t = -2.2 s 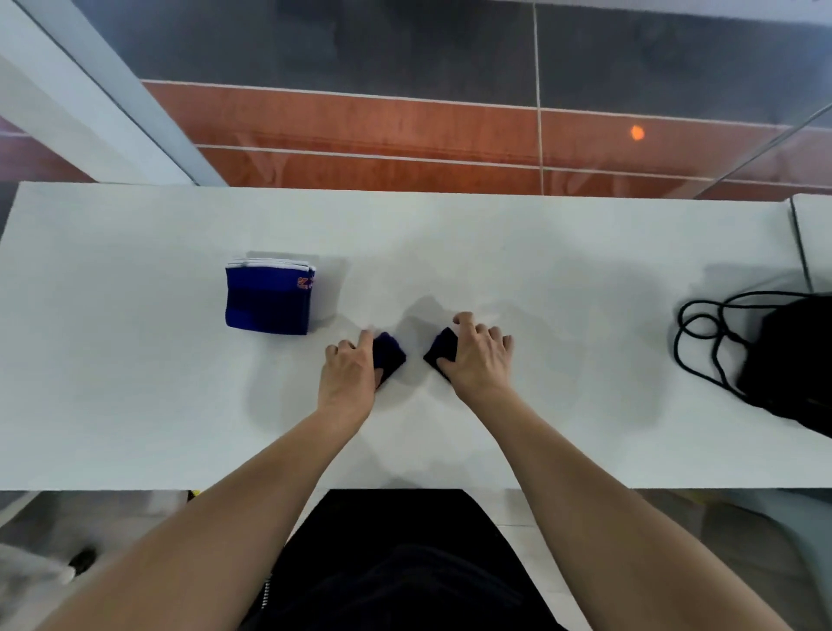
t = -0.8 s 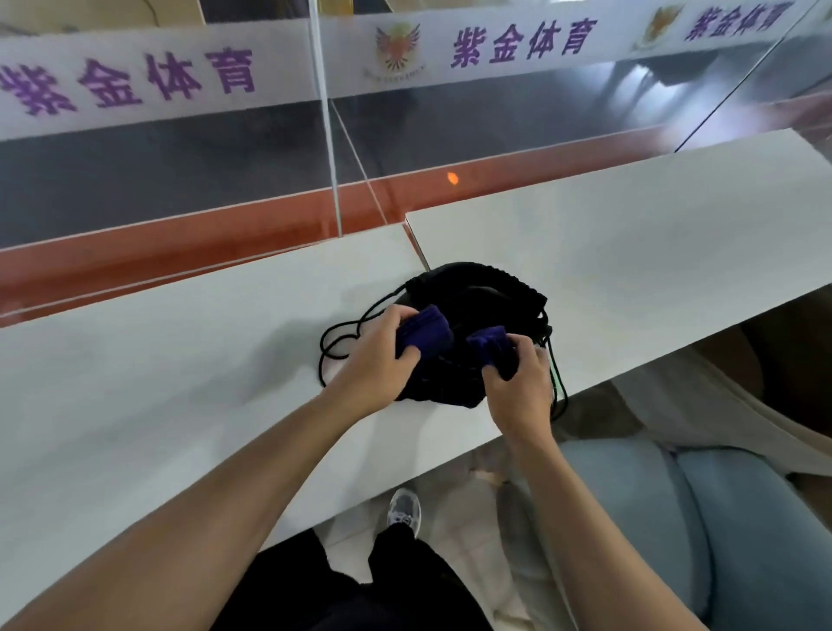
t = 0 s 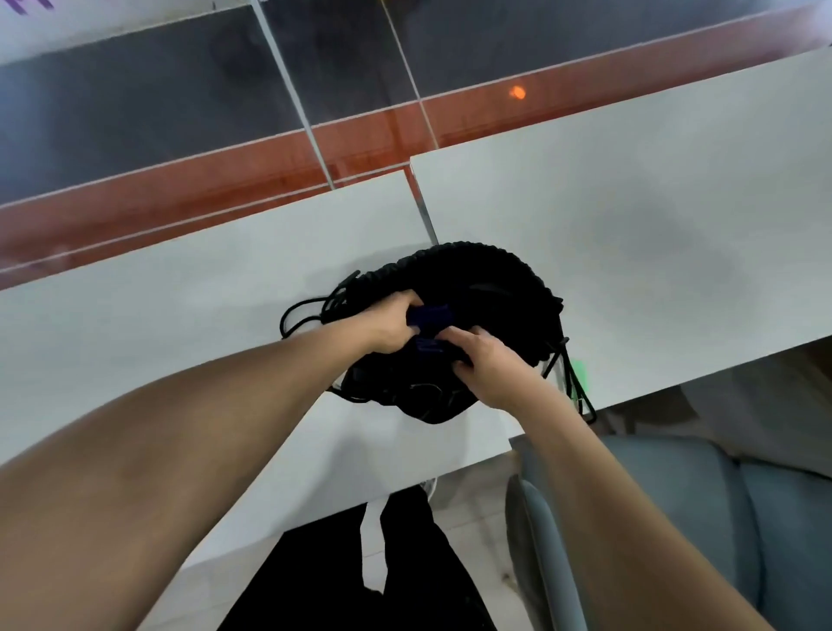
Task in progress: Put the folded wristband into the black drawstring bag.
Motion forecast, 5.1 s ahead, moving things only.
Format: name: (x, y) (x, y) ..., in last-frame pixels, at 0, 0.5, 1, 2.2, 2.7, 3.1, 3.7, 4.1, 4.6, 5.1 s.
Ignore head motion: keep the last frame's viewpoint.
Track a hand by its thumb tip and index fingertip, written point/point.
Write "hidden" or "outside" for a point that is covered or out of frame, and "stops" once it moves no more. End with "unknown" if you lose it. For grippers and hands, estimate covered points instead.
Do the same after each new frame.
small folded blue wristband: (428, 317) (413, 306) (411, 302) (388, 311) stops
small folded blue wristband: (437, 349) (411, 335) (393, 333) (384, 338) stops
left hand: (417, 327)/(421, 307) (400, 317)/(406, 301) (396, 308)/(399, 283) (324, 397)/(335, 355) outside outside outside outside outside outside
right hand: (456, 363)/(433, 337) (417, 346)/(415, 329) (401, 340)/(406, 337) (381, 380)/(383, 336) outside outside outside outside outside outside

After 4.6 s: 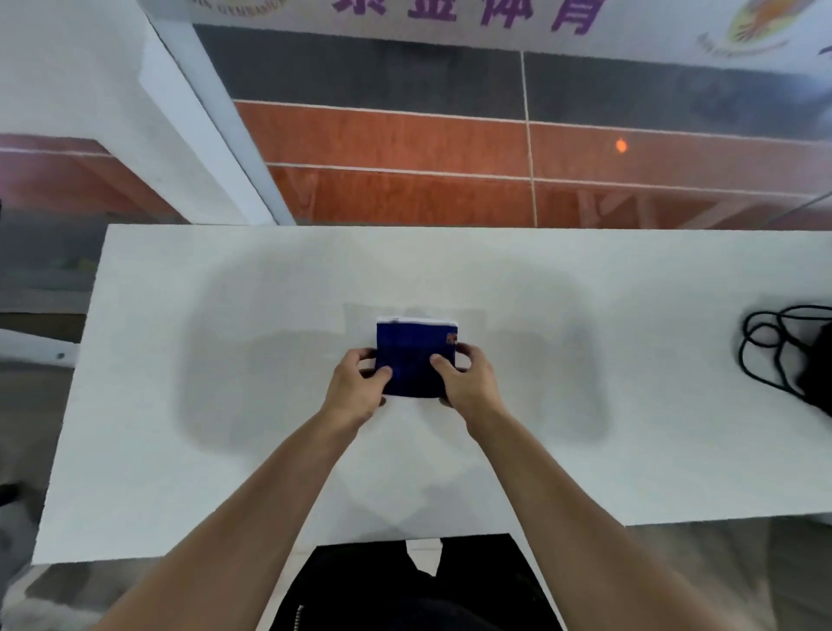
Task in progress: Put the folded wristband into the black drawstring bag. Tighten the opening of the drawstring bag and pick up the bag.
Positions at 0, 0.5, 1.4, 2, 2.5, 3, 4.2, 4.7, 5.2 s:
blue cloth band with white edge: (416, 358) (601, 414) outside outside outside outside hidden hidden hidden
black drawstring bag: (816, 367) (816, 367) (816, 367) (816, 367) (816, 367) (816, 367) outside outside outside
left hand: (390, 367)/(380, 353) (595, 443)/(586, 408) outside outside outside outside outside outside outside
right hand: (442, 359)/(459, 346) (679, 437)/(676, 420) outside outside outside outside outside outside outside

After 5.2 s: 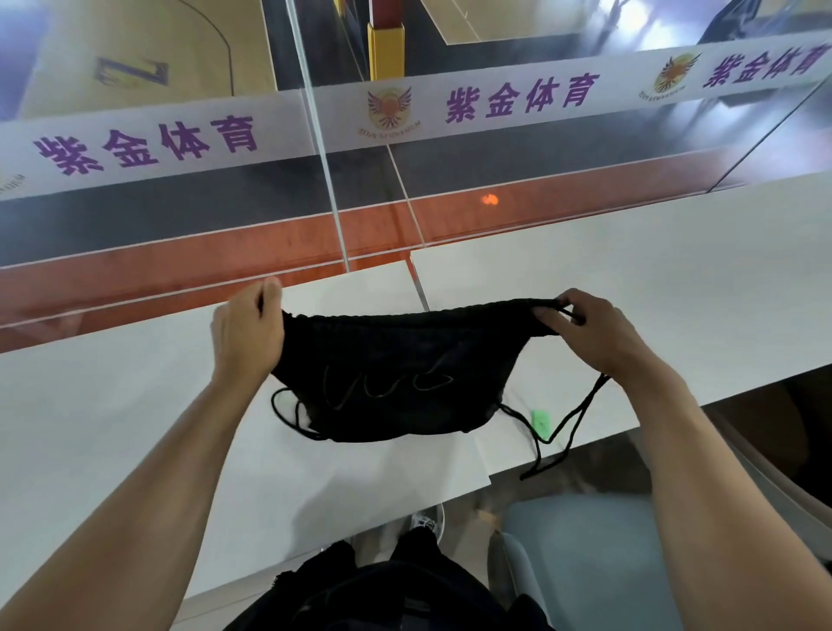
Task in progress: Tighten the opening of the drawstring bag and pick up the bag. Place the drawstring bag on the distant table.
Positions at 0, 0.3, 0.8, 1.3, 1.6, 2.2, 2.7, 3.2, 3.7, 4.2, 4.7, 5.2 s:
black drawstring bag: (406, 373) (399, 378) (393, 388) (396, 369) (397, 364) (399, 363) (386, 364) (398, 374) (485, 554) outside hidden hidden
left hand: (261, 281)/(260, 320) (132, 301)/(156, 326) (306, 324)/(303, 324) (344, 296)/(330, 322) (297, 287)/(279, 317) (328, 305)/(310, 322) (293, 338)/(290, 324) (350, 365)/(350, 371) (416, 454)/(418, 468) unknown
right hand: (544, 299)/(551, 324) (625, 294)/(636, 335) (514, 312)/(514, 328) (459, 280)/(483, 316) (491, 267)/(518, 302) (495, 260)/(520, 295) (441, 323)/(441, 313) (442, 380)/(443, 386) outside unknown

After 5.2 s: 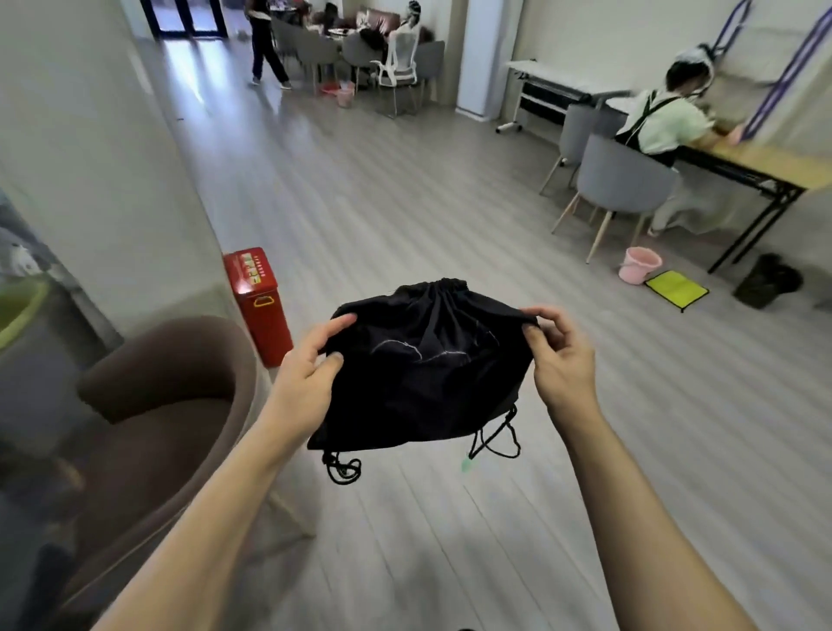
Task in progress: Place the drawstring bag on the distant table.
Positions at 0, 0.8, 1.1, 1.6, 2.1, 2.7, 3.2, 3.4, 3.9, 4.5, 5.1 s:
black drawstring bag: (422, 368) (464, 150) (459, 109) (466, 89) (460, 66) (466, 53) (471, 42) (475, 37) (490, 28) (517, 8) (534, 18)
left hand: (345, 344)/(364, 307) (433, 129)/(439, 111) (434, 100)/(440, 81) (445, 77)/(449, 67) (444, 58)/(449, 51) (453, 45)/(457, 41) (461, 35)/(465, 30) (466, 31)/(470, 26) (482, 23)/(486, 19) (509, 4)/outside (528, 17)/(532, 14)
right hand: (525, 318)/(519, 306) (505, 128)/(504, 119) (495, 99)/(494, 92) (492, 79)/(491, 73) (483, 59)/(482, 56) (484, 49)/(483, 47) (487, 37)/(487, 35) (491, 34)/(491, 32) (504, 27)/(503, 25) outside (544, 15)/(545, 13)

